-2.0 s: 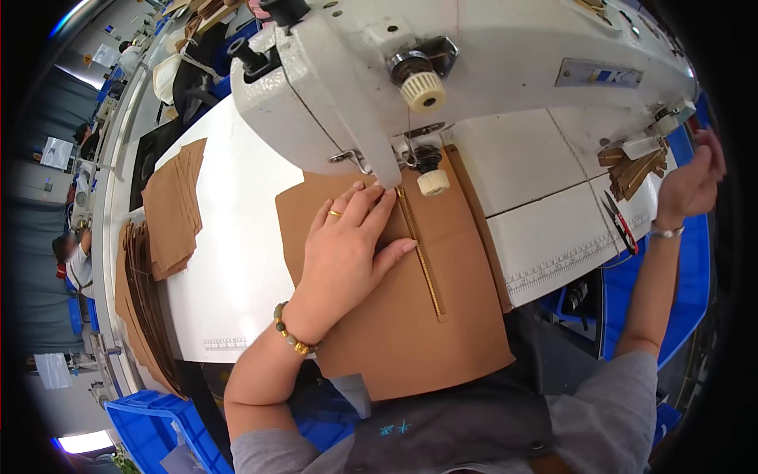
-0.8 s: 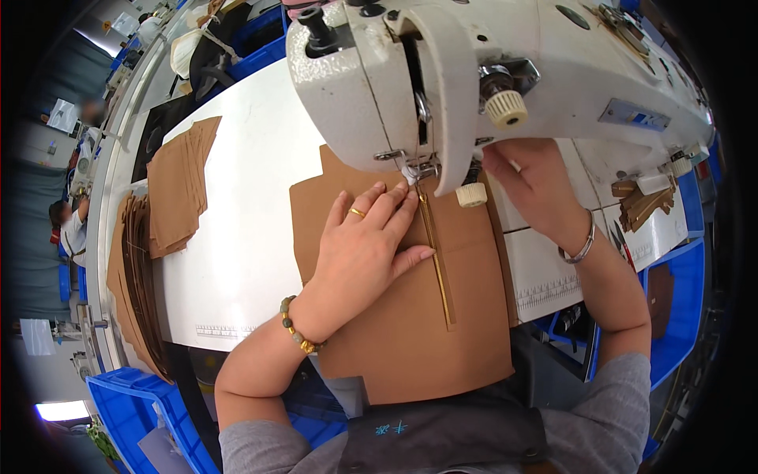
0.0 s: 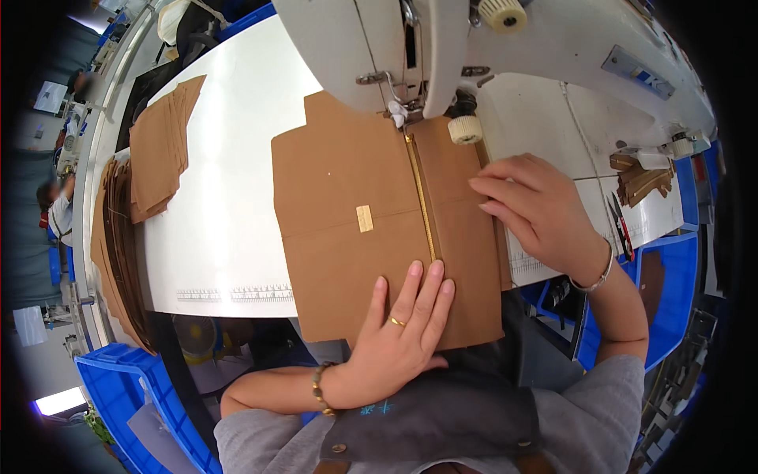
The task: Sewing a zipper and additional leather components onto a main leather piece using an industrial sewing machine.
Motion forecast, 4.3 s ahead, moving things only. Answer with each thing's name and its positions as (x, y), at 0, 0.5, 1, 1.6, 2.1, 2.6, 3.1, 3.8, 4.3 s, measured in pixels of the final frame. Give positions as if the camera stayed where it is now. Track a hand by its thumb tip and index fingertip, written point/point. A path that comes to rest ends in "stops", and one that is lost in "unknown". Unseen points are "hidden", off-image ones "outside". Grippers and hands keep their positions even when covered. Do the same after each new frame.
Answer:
left hand: (441, 329)/(443, 277) (389, 278)/(397, 260) (387, 282)/(399, 256) (414, 334)/(437, 295) (414, 328)/(435, 293) (430, 369)/(436, 299) (425, 322)/(429, 289) (424, 265)/(407, 173) (422, 261)/(405, 168)
right hand: (486, 207)/(483, 192) (451, 305)/(454, 292) (448, 302)/(446, 292) (467, 322)/(448, 308) (474, 320)/(449, 311) (504, 315)/(496, 307) (450, 307)/(444, 282) (434, 220)/(426, 167) (438, 226)/(423, 163)

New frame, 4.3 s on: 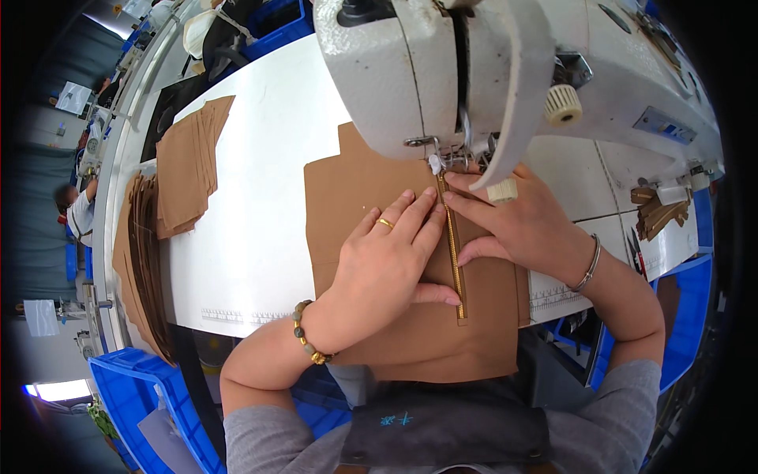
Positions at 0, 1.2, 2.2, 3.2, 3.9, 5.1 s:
brown leather panel with brass zipper: (429, 239) (427, 227) (417, 185) (400, 167) (398, 166) (383, 153)
left hand: (448, 296)/(436, 206) (446, 275)/(433, 189) (441, 259)/(434, 180) (438, 252)/(431, 204) (442, 263)/(435, 207) (441, 244)/(435, 190)
right hand: (465, 262)/(453, 201) (463, 239)/(454, 175) (468, 257)/(456, 201) (464, 241)/(455, 207) (460, 240)/(462, 214) (491, 185)/(471, 174)

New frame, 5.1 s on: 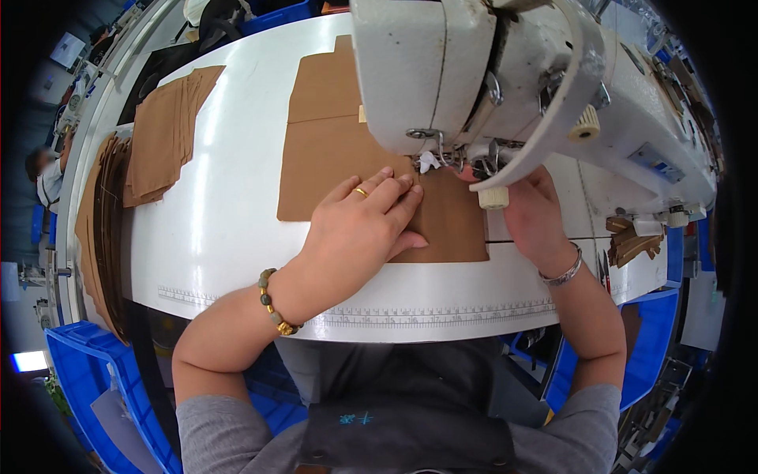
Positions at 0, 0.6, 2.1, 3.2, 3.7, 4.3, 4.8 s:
brown leather panel with brass zipper: (370, 145) (364, 144) (419, 171) (488, 179) (487, 174) (521, 185) (505, 202)
left hand: (415, 245)/(416, 190) (420, 238)/(412, 181) (410, 225)/(410, 175) (375, 213)/(400, 191) (409, 216)/(431, 186) (452, 218)/(470, 187) (419, 241)/(451, 203)
right hand: (476, 192)/(456, 179) (434, 226)/(431, 184) (450, 217)/(458, 202) unknown

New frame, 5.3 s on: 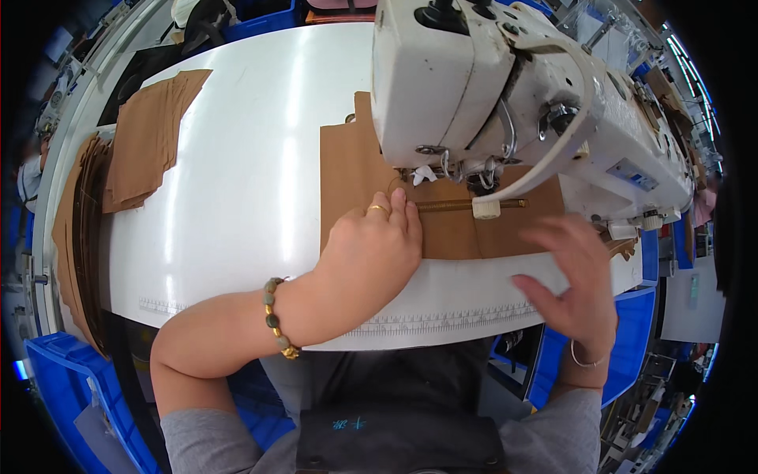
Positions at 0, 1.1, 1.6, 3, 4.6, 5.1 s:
left hand: (381, 239)/(400, 204) (381, 157)/(388, 127) (376, 158)/(384, 122) (402, 236)/(401, 195) (416, 231)/(414, 192) (397, 231)/(400, 201)
right hand: (528, 270)/(539, 233) (434, 214)/(428, 198) (420, 252)/(427, 210) (609, 242)/(606, 208) (685, 205)/(680, 193) unknown

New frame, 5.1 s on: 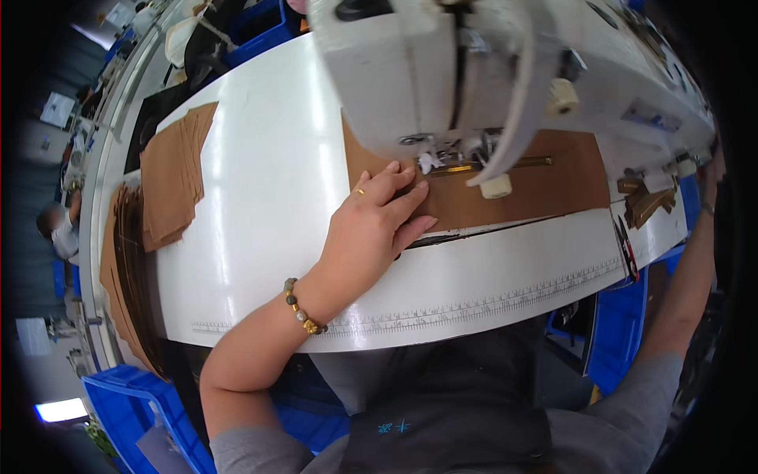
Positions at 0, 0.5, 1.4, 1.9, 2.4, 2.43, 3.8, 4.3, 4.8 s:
brown leather panel with brass zipper: (486, 166) (492, 158) (488, 167) (494, 156) (492, 150) (492, 151) (497, 151) (458, 248) (467, 243)
left hand: (425, 221)/(422, 190) (416, 222)/(413, 194) (422, 221)/(416, 191) (423, 222)/(417, 190) (425, 220)/(415, 192) (425, 220)/(415, 193) (419, 206)/(411, 181) (408, 229)/(409, 197) (422, 244)/(414, 194)

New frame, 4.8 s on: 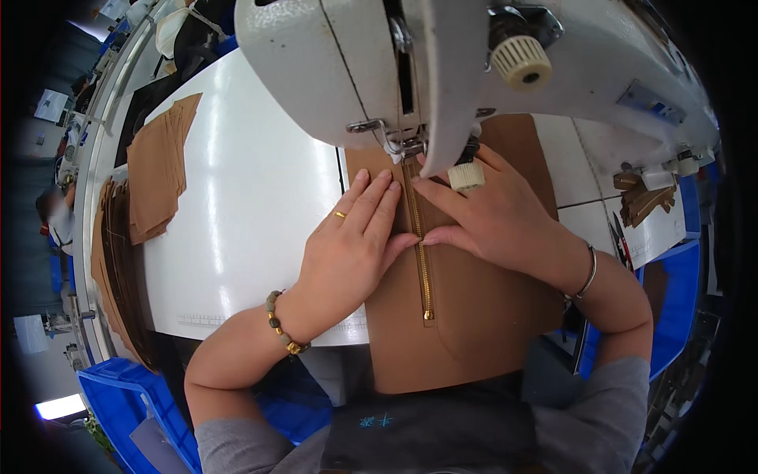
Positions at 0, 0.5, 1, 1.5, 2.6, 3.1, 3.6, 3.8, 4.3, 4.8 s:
brown leather panel with brass zipper: (450, 237) (447, 234) (451, 234) (452, 228) (450, 234) (449, 238) (471, 223) (472, 224) (470, 220) (457, 229)
left hand: (403, 237)/(394, 184) (404, 248)/(392, 183) (410, 251)/(402, 186) (406, 244)/(401, 182) (403, 325)/(413, 313) (404, 330)/(411, 314) (430, 323)/(423, 314) (432, 326)/(423, 317) (432, 331)/(421, 318) (419, 344)/(423, 315)
right hand: (428, 240)/(426, 187) (430, 248)/(432, 187) (433, 253)/(426, 179) (434, 253)/(423, 180) (478, 357)/(440, 325) (497, 366)/(456, 318) (567, 263)/(546, 241) (541, 268)/(529, 240) (522, 215)/(518, 181) (550, 214)/(543, 179)

